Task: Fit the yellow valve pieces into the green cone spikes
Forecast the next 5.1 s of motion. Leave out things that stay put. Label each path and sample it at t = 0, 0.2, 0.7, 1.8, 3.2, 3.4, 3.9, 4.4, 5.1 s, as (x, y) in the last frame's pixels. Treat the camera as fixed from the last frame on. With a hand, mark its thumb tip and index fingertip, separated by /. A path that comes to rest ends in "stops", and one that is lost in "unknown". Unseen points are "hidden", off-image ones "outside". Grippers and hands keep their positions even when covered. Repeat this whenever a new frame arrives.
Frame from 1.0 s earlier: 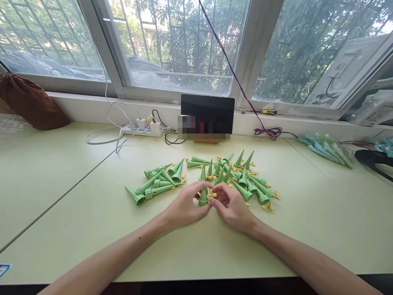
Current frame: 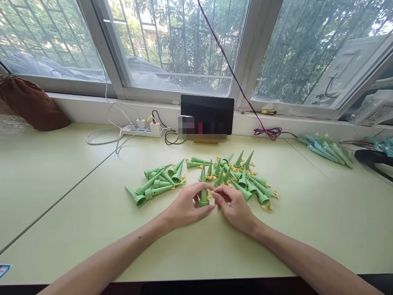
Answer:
green cone spike: (204, 196) (204, 195) (205, 195) (206, 194) (205, 197) (205, 196) (204, 196) (213, 201) (214, 199)
left hand: (212, 206)/(215, 193) (213, 204)/(213, 190) (212, 204)/(214, 192) (211, 203)/(214, 186) (209, 205)/(215, 195) (209, 205)/(215, 194) (208, 206)/(213, 179) (211, 212)/(214, 179) (215, 217)/(204, 224)
right hand: (214, 194)/(214, 199) (214, 194)/(213, 195) (214, 193)/(213, 200) (215, 193)/(213, 193) (213, 195)/(224, 207) (212, 196)/(220, 205) (218, 189)/(220, 197) (216, 197)/(218, 202) (216, 194)/(217, 198)

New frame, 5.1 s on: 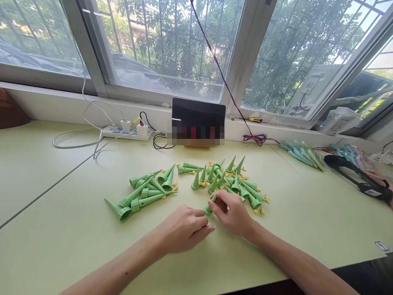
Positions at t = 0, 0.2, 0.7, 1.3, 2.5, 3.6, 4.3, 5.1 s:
green cone spike: (209, 207) (208, 207) (205, 208) (221, 184) hidden hidden hidden hidden
left hand: (211, 227)/(198, 236) (207, 216)/(196, 223) (204, 211)/(206, 211) (205, 210)/(199, 218) (206, 220)/(195, 230) (206, 218)/(195, 230) (205, 218)/(196, 229) (208, 203)/(211, 220)
right hand: (212, 202)/(213, 206) (210, 204)/(211, 207) (210, 208)/(206, 207) (229, 183)/(229, 184) (203, 163)/(203, 167) (226, 181)/(229, 184) (230, 172)/(232, 180) (225, 194)/(220, 199)

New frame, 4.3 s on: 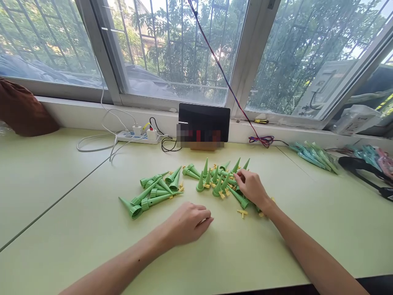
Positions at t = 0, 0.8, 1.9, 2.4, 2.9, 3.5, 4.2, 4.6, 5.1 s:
green cone spike: hidden (209, 213) (206, 205) (207, 205) (208, 208) (207, 207) (207, 207) (205, 205) (199, 196)
yellow valve piece: hidden hidden hidden hidden hidden hidden hidden (234, 171) (215, 193)
left hand: (210, 218)/(201, 228) (212, 203)/(215, 219) (209, 197)/(208, 210) (210, 198)/(210, 210) (211, 199)/(211, 212) (210, 199)/(210, 211) (211, 199)/(211, 212) (209, 196)/(208, 209) (201, 187)/(200, 198)
right hand: (235, 174)/(237, 181) (228, 195)/(224, 200) (237, 175)/(231, 175) (236, 175)/(231, 175) (235, 176)/(231, 176) (236, 176)/(230, 174) (236, 175)/(230, 175) (240, 171)/(235, 171) (225, 197)/(215, 199)

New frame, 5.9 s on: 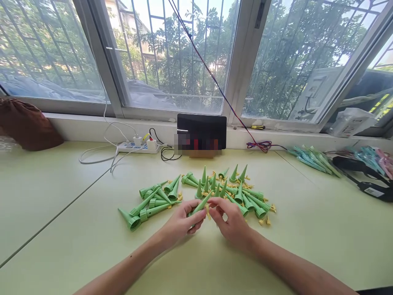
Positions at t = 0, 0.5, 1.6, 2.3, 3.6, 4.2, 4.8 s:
left hand: (209, 209)/(206, 218) (209, 206)/(205, 215) (199, 193)/(200, 201) (204, 199)/(202, 208) (205, 205)/(203, 211) stops
right hand: (211, 210)/(207, 206) (209, 213)/(206, 211) (213, 215)/(211, 215) (213, 213)/(208, 212) (210, 214)/(209, 217) (207, 213)/(207, 215) (209, 213)/(213, 225)

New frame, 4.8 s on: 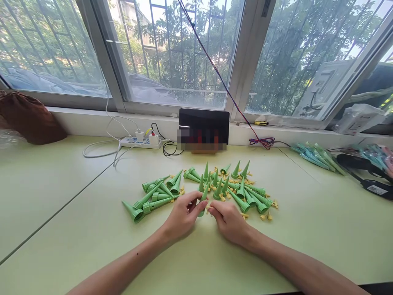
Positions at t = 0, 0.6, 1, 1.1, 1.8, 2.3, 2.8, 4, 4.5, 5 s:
right hand: (210, 207)/(214, 219) (210, 207)/(211, 215) (213, 204)/(216, 217) (212, 203)/(214, 215) (211, 206)/(216, 219) (211, 204)/(211, 210) (212, 206)/(213, 215) (211, 205)/(217, 216) (209, 208)/(207, 205) (211, 206)/(213, 217)

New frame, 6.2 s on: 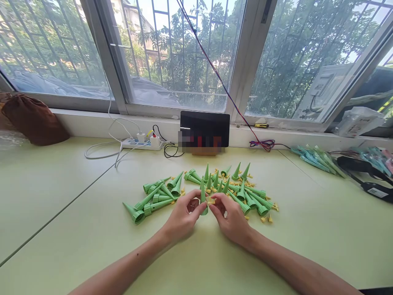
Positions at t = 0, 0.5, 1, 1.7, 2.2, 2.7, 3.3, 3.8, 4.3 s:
right hand: (212, 205)/(210, 202) (213, 207)/(212, 211) (213, 205)/(215, 216) (213, 208)/(212, 214) (213, 205)/(217, 217) (214, 205)/(211, 211) (216, 202)/(217, 214) (216, 204)/(222, 216) (214, 202)/(220, 214)

